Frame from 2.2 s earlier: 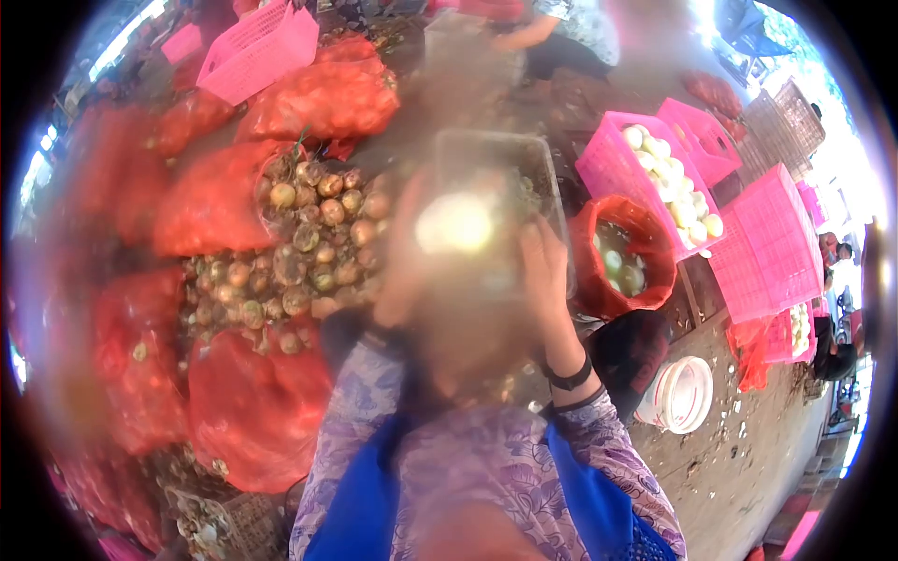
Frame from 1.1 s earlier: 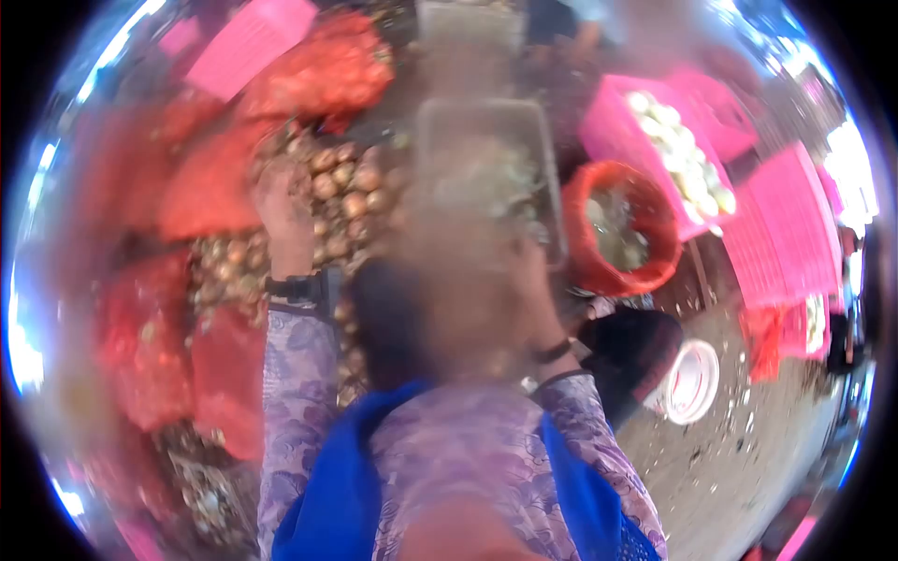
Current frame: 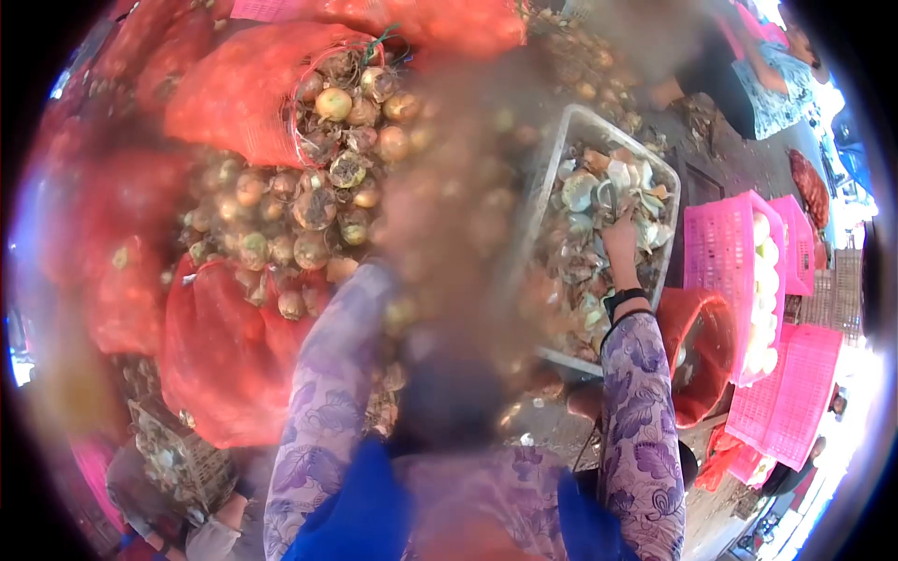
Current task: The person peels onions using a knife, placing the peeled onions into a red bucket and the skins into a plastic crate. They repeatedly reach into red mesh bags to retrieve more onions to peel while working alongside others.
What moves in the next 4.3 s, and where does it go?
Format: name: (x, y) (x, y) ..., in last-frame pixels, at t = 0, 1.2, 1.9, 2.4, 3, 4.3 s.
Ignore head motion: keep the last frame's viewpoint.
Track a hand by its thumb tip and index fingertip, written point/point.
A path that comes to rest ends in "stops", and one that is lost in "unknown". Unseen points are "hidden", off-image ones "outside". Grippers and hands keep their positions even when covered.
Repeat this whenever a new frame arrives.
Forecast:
small curved knife: (613, 201) (601, 285) (703, 396) (687, 397) hidden hidden
large yellow onion: hidden (374, 293) (661, 354) (670, 364) (649, 347) (646, 348)
left hand: (433, 191)/(422, 176) (349, 295)/(350, 200) (676, 287)/(710, 309) (682, 339)/(697, 320) (660, 324)/(679, 300) (654, 309)/(676, 313)
right hand: (598, 215)/(636, 198) (579, 320)/(582, 311) (678, 427)/(684, 411) (660, 406)/(679, 365) (671, 430)/(677, 419) (577, 392)/(587, 380)

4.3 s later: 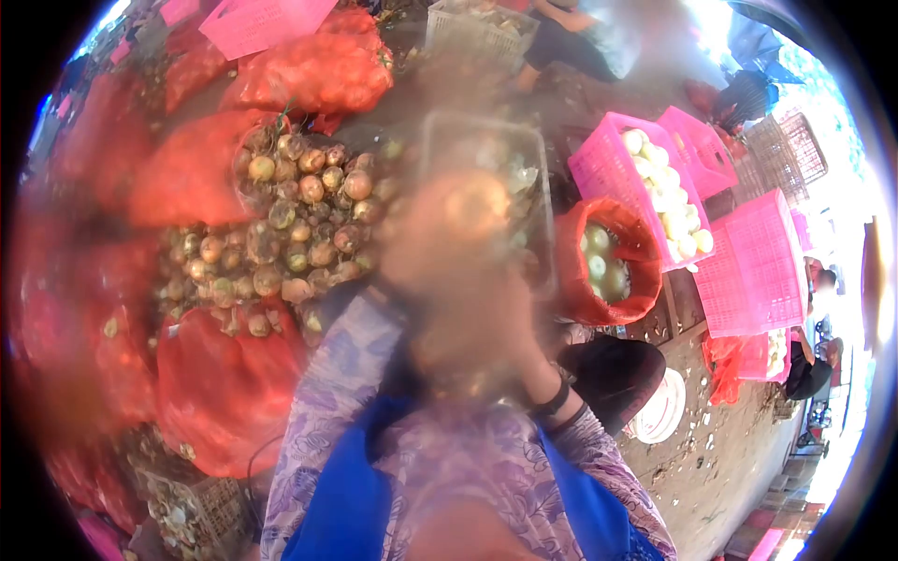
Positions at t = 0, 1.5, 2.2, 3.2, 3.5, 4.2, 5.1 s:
large yellow onion: (476, 205) (480, 206) (472, 206) (478, 200) (466, 192) (458, 191) (466, 205)
left hand: (459, 174)/(484, 174) (459, 178)/(475, 169) (479, 221)/(483, 175) (476, 196)/(492, 180) (442, 173)/(474, 167) (465, 187)/(461, 166) (460, 195)/(476, 183)
right hand: (479, 291)/(482, 278) (491, 230)/(494, 221) (513, 222)/(518, 211) (517, 197)/(513, 196) (520, 210)/(520, 197) (494, 256)/(496, 241) (501, 224)/(500, 213)

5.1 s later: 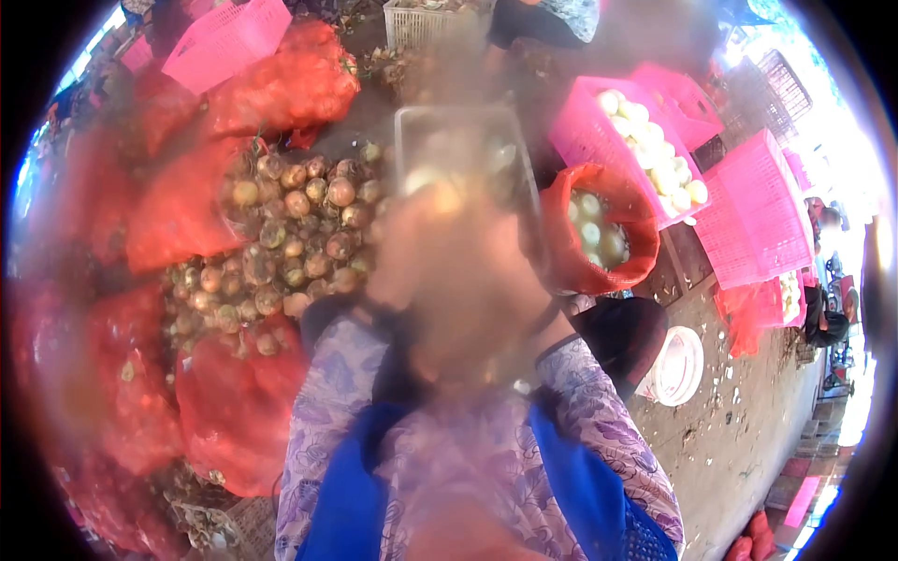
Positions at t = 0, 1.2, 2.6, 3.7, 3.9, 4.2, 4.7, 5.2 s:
small curved knife: hidden hidden (551, 155) hidden hidden hidden hidden (560, 179)
large yellow onion: (434, 194) (432, 211) (471, 211) (448, 188) (441, 189) (449, 199) (461, 214) (476, 210)
left hand: (424, 186)/(441, 171) (428, 197)/(443, 179) (448, 233)/(448, 174) (413, 190)/(441, 176) (418, 190)/(443, 175) (424, 199)/(454, 181) (444, 215)/(461, 183) (452, 214)/(473, 181)
right hand: (477, 207)/(475, 196) (463, 214)/(461, 173) (503, 193)/(493, 187) (479, 225)/(485, 179) (475, 225)/(478, 184) (467, 217)/(467, 199) (497, 202)/(490, 199) (512, 186)/(512, 192)

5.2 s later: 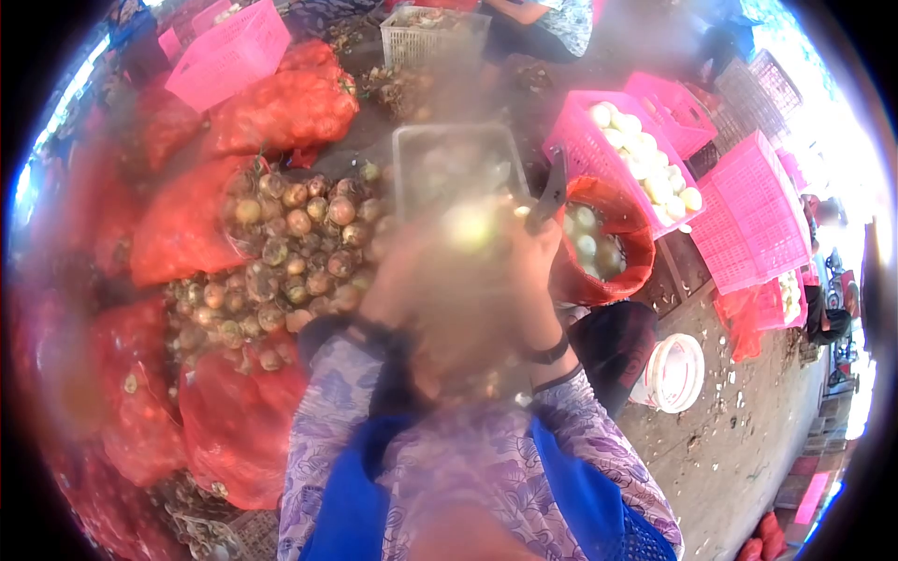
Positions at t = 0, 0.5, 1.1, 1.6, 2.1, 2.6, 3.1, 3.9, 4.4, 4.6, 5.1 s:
small curved knife: (550, 194) (577, 182) (498, 179) (521, 182) (517, 182) (513, 182) (509, 181) (519, 234) (523, 259) (547, 267) (555, 268)
large yellow onion: (470, 226) (460, 238) (444, 219) (447, 228) (436, 215) (434, 221) (429, 219) hidden hidden hidden hidden
left hand: (447, 231)/(466, 198) (434, 237)/(454, 205) (454, 230)/(448, 197) (451, 244)/(448, 196) (453, 236)/(433, 185) (450, 241)/(439, 194) (408, 223)/(420, 199) (406, 171)/(409, 155) (399, 349)/(394, 340) (409, 366)/(403, 357) (401, 333)/(398, 325)
right hand: (505, 202)/(505, 207) (542, 193)/(527, 200) (476, 212)/(484, 192) (512, 180)/(522, 176) (474, 252)/(470, 197) (463, 240)/(467, 206) (504, 199)/(509, 177) (507, 254)/(510, 232) (509, 266)/(511, 255) (533, 269)/(533, 267) (539, 280)/(538, 275)

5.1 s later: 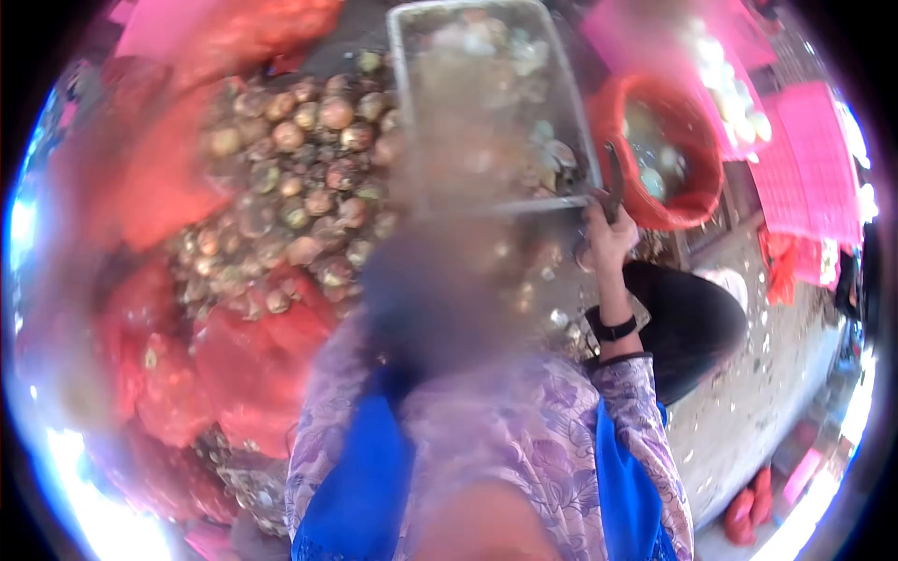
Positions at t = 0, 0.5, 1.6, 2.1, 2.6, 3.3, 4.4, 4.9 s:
small curved knife: (612, 184) (548, 152) (578, 89) (552, 133) (575, 163) hidden hidden (631, 98)
large reddish-brown onion: hidden (307, 157) (433, 110) (442, 90) (464, 113) (483, 107) (480, 113) (494, 98)
left hand: (421, 251)/(417, 241) (273, 182)/(302, 143) (410, 62)/(443, 38) (413, 37)/(454, 28) (474, 75)/(486, 61) (451, 51)/(495, 42) (439, 71)/(466, 57) (444, 89)/(462, 50)
right hand: (591, 197)/(590, 189) (531, 173)/(521, 160) (497, 105)/(505, 89) (555, 161)/(539, 122) (602, 193)/(582, 172) (512, 246)/(501, 227) (480, 176)/(487, 145) (550, 132)/(553, 121)

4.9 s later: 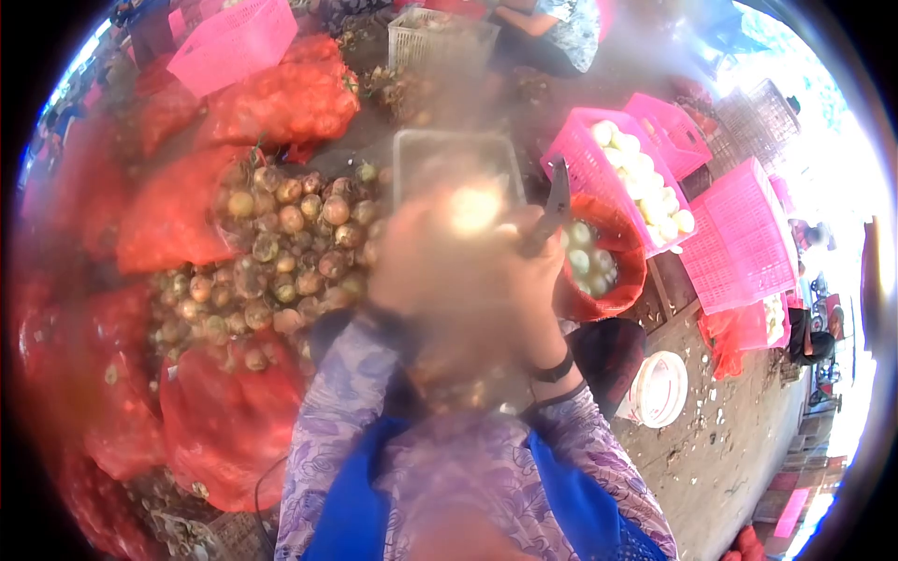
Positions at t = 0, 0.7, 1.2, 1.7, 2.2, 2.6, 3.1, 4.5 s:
large reddish-brown onion: (473, 208) (425, 186) (471, 216) (451, 214) (431, 200) (429, 201) (442, 217) (435, 211)
left hand: (447, 199)/(458, 177) (391, 177)/(415, 166) (480, 240)/(465, 177) (453, 215)/(460, 188) (441, 204)/(434, 179) (445, 206)/(432, 181) (446, 212)/(448, 190) (454, 230)/(435, 170)
right hand: (503, 231)/(505, 223) (496, 233)/(496, 213) (487, 226)/(494, 203) (493, 228)/(501, 218) (459, 254)/(464, 237) (461, 253)/(464, 236) (463, 243)/(461, 226) (499, 267)/(490, 237)

